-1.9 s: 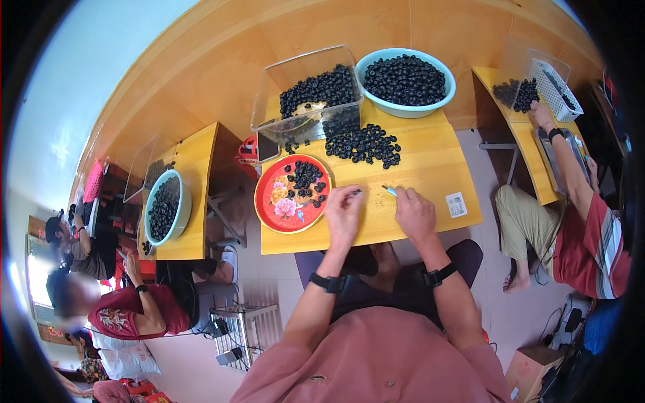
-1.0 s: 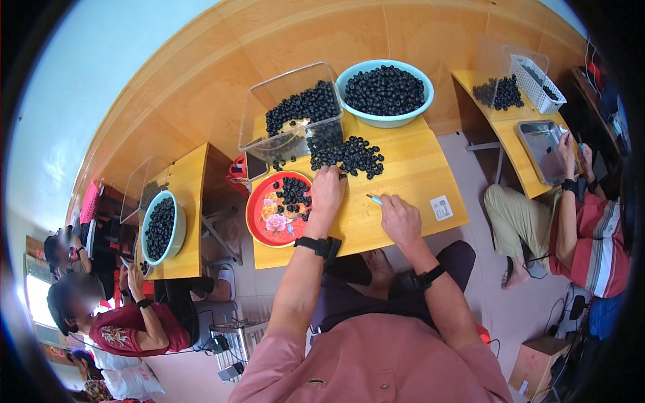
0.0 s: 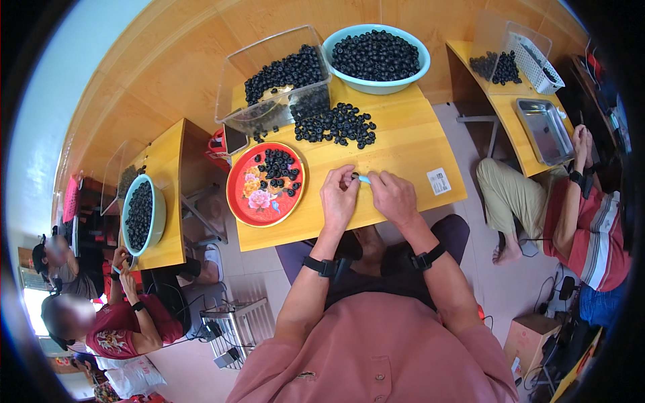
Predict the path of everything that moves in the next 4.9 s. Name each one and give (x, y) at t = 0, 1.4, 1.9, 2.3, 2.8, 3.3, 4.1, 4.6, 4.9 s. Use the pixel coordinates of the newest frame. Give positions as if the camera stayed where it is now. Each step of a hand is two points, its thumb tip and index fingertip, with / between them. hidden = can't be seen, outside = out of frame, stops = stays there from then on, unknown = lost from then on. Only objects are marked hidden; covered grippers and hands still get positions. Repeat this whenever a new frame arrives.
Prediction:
small black round piece: (354, 176) (348, 173) (346, 175) (324, 180) hidden hidden hidden hidden hidden
small black round piece: hidden hidden hidden hidden hidden (335, 150) (348, 175) stops
left hand: (356, 180)/(350, 167) (352, 178)/(347, 169) (350, 178)/(347, 171) (329, 181)/(325, 173) (320, 156)/(320, 145) (336, 155)/(336, 146) (351, 178)/(347, 171) (356, 181)/(348, 169) (356, 181)/(349, 169)

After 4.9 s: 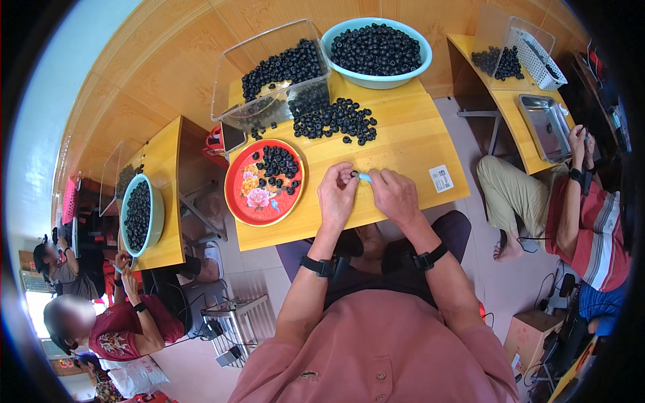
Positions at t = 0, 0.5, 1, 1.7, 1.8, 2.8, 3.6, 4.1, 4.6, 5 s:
small black round piece: (354, 173) (352, 174) (351, 173) (348, 171) (347, 172) (353, 174) (351, 174) (347, 171) (293, 160) hidden
left hand: (356, 178)/(349, 166) (355, 177)/(344, 166) (355, 177)/(349, 170) (351, 175)/(349, 166) (352, 175)/(348, 166) (356, 179)/(349, 167) (355, 176)/(352, 170) (352, 173)/(347, 169) (299, 164)/(293, 153) (348, 145)/(339, 137)

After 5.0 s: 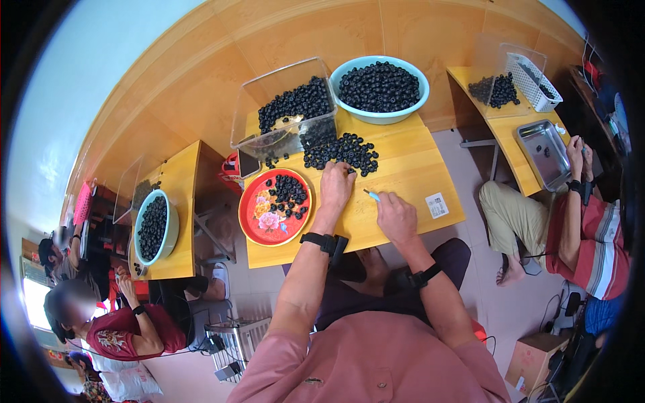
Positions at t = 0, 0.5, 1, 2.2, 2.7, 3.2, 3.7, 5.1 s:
small black round piece: (351, 170) (355, 194) (360, 199) (357, 197) (300, 188) hidden hidden hidden
handful of small black round pieces: hidden hidden (320, 158) (320, 158) (320, 158) (315, 157) (343, 174) (347, 174)
left hand: (354, 176)/(347, 168) (358, 198)/(354, 191) (362, 203)/(357, 193) (361, 202)/(356, 194) (302, 196)/(297, 182) (314, 170)/(314, 154) (337, 186)/(339, 171) (360, 204)/(354, 193)

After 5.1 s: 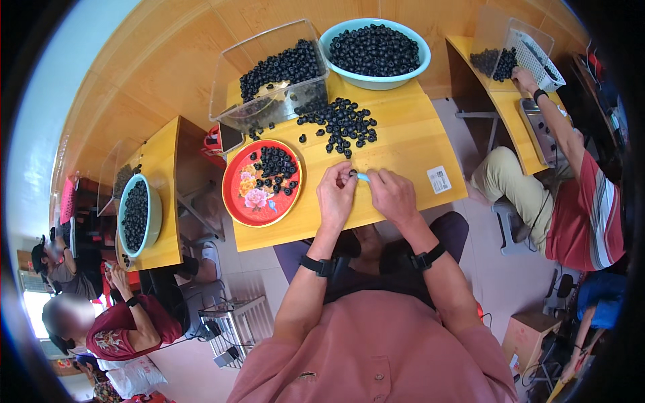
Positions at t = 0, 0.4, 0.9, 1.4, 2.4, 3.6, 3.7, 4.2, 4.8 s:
small black round piece: (353, 173) (353, 173) (351, 172) (350, 174) (353, 174) (332, 177) (307, 178) hidden hidden
small black round piece: hidden hidden hidden hidden hidden hidden hidden (329, 145) (349, 173)
left hand: (353, 177)/(347, 164) (355, 178)/(347, 164) (355, 176)/(349, 167) (355, 177)/(351, 170) (356, 178)/(351, 167) (334, 181)/(332, 173) (309, 179)/(307, 173) (328, 150)/(324, 141) (352, 177)/(346, 169)

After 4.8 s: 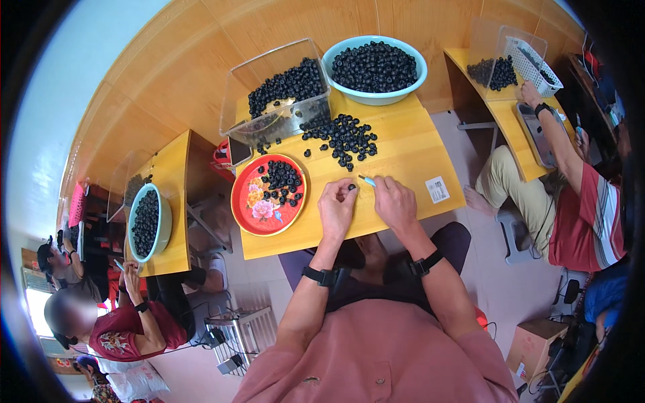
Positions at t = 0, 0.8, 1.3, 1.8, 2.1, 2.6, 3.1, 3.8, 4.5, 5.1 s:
small black round piece: (352, 186) (354, 188) (351, 188) (349, 188) (307, 185) hidden hidden hidden hidden hidden
small black round piece: hidden hidden hidden hidden hidden (342, 164) (341, 168) (354, 188) (354, 188) (327, 192)
left hand: (355, 190)/(349, 182) (356, 193)/(350, 180) (355, 191)/(346, 180) (352, 191)/(349, 185) (311, 189)/(307, 184) (341, 170)/(342, 160) (344, 172)/(343, 163) (357, 190)/(348, 179) (359, 190)/(350, 179) (330, 194)/(327, 188)

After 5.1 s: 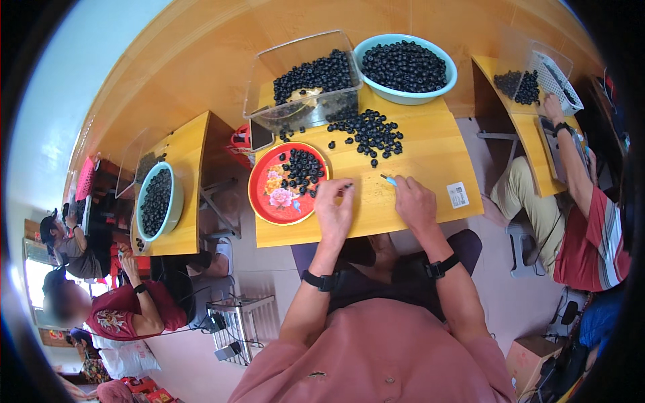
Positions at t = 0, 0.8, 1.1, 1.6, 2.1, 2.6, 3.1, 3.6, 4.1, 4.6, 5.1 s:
small black round piece: (374, 163) (371, 161) (374, 180) (374, 183) (375, 184) (372, 182) (318, 170) hidden hidden hidden hidden
small black round piece: (332, 145) (332, 145) (332, 145) (332, 145) (332, 145) (332, 145) (332, 145) (330, 144) (366, 174) (375, 183) (375, 183)
left hand: (350, 188)/(349, 182) (375, 165)/(370, 156) (376, 183)/(372, 174) (375, 188)/(369, 177) (377, 188)/(370, 177) (374, 187)/(372, 177) (314, 176)/(311, 168) (328, 148)/(323, 143) (366, 180)/(364, 170) (376, 187)/(372, 175) (377, 188)/(372, 176)

